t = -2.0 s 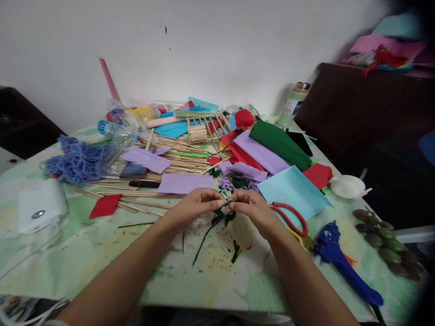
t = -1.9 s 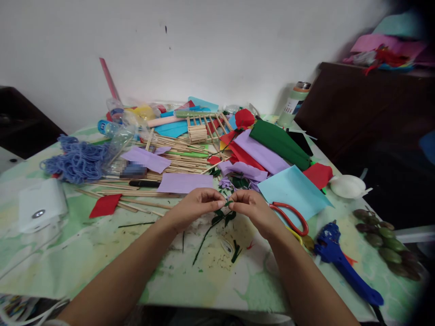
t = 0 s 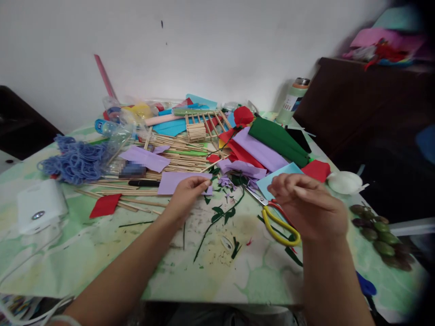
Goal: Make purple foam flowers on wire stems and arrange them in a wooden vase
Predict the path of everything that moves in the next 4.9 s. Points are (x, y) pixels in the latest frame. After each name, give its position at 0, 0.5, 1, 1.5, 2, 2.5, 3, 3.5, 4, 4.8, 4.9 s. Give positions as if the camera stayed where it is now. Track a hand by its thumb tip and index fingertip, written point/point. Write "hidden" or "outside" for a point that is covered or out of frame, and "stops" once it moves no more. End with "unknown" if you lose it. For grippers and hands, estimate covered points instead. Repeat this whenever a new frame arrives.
blue hot glue gun: (364, 284) (364, 284) (344, 245) (402, 254) hidden hidden (307, 201) (310, 204) (302, 203) (294, 206) (294, 206)
small green leaf: (211, 181) (210, 158) (221, 148) (224, 142) (248, 159) (251, 166) (252, 166) (250, 166) (251, 169) stops
left hand: (212, 181)/(210, 182) (209, 161)/(209, 159) (219, 152)/(219, 150) (222, 148)/(221, 145) (245, 164)/(247, 158) (250, 167)/(249, 160) (252, 170)/(250, 162) (248, 168)/(248, 161) (246, 171)/(250, 158) stops
right hand: (292, 187)/(289, 191) (286, 217)/(280, 204) (340, 256)/(338, 237) (365, 260)/(375, 247) (284, 231)/(285, 219) (276, 225)/(272, 212) (269, 225)/(268, 214) (273, 222)/(270, 213) (270, 221)/(266, 213) stops

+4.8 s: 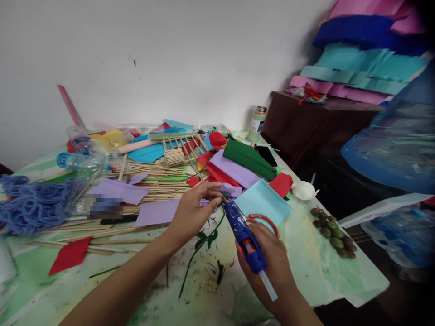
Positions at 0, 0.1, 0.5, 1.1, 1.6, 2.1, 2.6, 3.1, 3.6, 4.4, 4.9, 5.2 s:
blue hot glue gun: (244, 236) (244, 236) (244, 235) (245, 236) (245, 236) (255, 232) (300, 234) (307, 253) stops
small green leaf: (224, 197) (224, 197) (224, 197) (224, 196) (224, 195) (220, 193) (179, 166) (188, 171) (211, 206) (226, 207) hidden hidden
purple flower on a green wire stem: (231, 190) (231, 190) (231, 190) (231, 190) (231, 190) (231, 190) (231, 190) (231, 190) (231, 190) (231, 190) (220, 192) (221, 191)
left hand: (221, 200)/(223, 186) (221, 200)/(223, 186) (221, 199)/(223, 186) (222, 199)/(223, 187) (221, 199)/(222, 187) (219, 195)/(218, 182) (178, 166)/(172, 156) (189, 174)/(185, 160) (212, 201)/(217, 183) (224, 203)/(231, 194) (221, 225)/(216, 226) (218, 222)/(219, 225)
right hand: (241, 243)/(238, 233) (242, 242)/(238, 233) (240, 241)/(238, 229) (241, 243)/(239, 235) (241, 241)/(239, 232) (250, 233)/(248, 226) (295, 241)/(303, 243) (228, 218)/(223, 222) (216, 205)/(216, 190) (239, 205)/(234, 211) (263, 226)/(250, 218) (260, 225)/(249, 226)

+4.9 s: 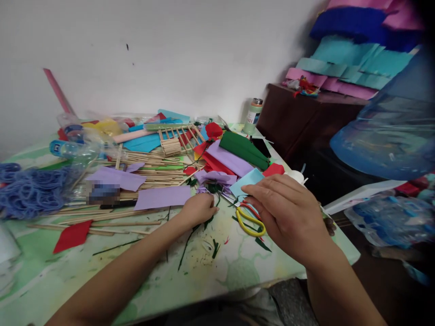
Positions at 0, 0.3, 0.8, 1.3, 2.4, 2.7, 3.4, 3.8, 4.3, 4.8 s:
purple flower on a green wire stem: (215, 179) (216, 178) (216, 177) (232, 148) (216, 143) (232, 151) (227, 150) (240, 150) (241, 154) (237, 151)
left hand: (217, 209)/(211, 210) (214, 206)/(215, 209) (216, 200)/(216, 202) (219, 180)/(218, 184) (213, 177)/(210, 176) (220, 185)/(223, 186) (222, 186)/(223, 187) (219, 184)/(216, 183) stops
right hand: (253, 198)/(242, 192) (250, 199)/(241, 200) (242, 193)/(239, 197) (231, 169)/(232, 176) (236, 178)/(241, 186) (239, 179)/(240, 189) (234, 179)/(231, 188) (226, 176)/(223, 179) (227, 186)/(225, 189) (230, 179)/(226, 185)

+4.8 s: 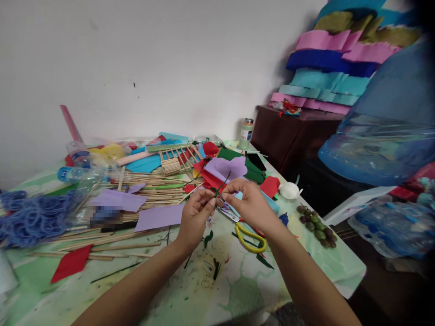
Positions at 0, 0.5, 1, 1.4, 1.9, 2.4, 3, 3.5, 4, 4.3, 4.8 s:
small green leaf: (217, 193) (217, 193) (216, 194) (216, 194) (218, 195) (219, 194) (213, 183) (207, 182) (216, 177) (219, 207) (218, 219)
purple flower on a green wire stem: (230, 168) (232, 169) (231, 170) (228, 168) (226, 166) (227, 160) (204, 156) (198, 153) (200, 156) (207, 169) (208, 183)
left hand: (215, 200)/(213, 196) (216, 199)/(208, 194) (215, 200)/(209, 194) (215, 200)/(208, 194) (215, 200)/(210, 195) (218, 203)/(211, 197) (214, 194)/(211, 184) (209, 190)/(205, 185) (205, 189)/(205, 186) (199, 198)/(202, 197) (202, 206)/(203, 205)
right hand: (225, 195)/(222, 200) (223, 191)/(221, 195) (222, 193)/(219, 200) (220, 192)/(218, 200) (222, 192)/(220, 198) (219, 192)/(221, 202) (214, 177)/(218, 192) (208, 184)/(210, 186) (217, 181)/(221, 185) (220, 212)/(224, 217) (220, 223)/(220, 226)

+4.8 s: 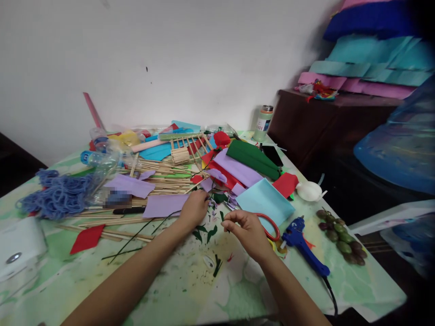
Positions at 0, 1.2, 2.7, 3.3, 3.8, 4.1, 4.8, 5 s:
small green leaf: (222, 216) (203, 213) (214, 215) (216, 216) (212, 210) (212, 209) (215, 213) (215, 214)
left hand: (208, 200)/(210, 198) (202, 209)/(200, 212) (213, 217)/(216, 217) (213, 220)/(217, 221) (212, 211)/(213, 214) (211, 209)/(213, 208) (216, 215)/(214, 207) (216, 215)/(214, 207)
right hand: (223, 221)/(223, 225) (208, 213)/(205, 217) (217, 214)/(216, 221) (220, 215)/(219, 222) (235, 202)/(236, 215) (221, 215)/(214, 209) (218, 211)/(216, 216) (218, 213)/(216, 216)

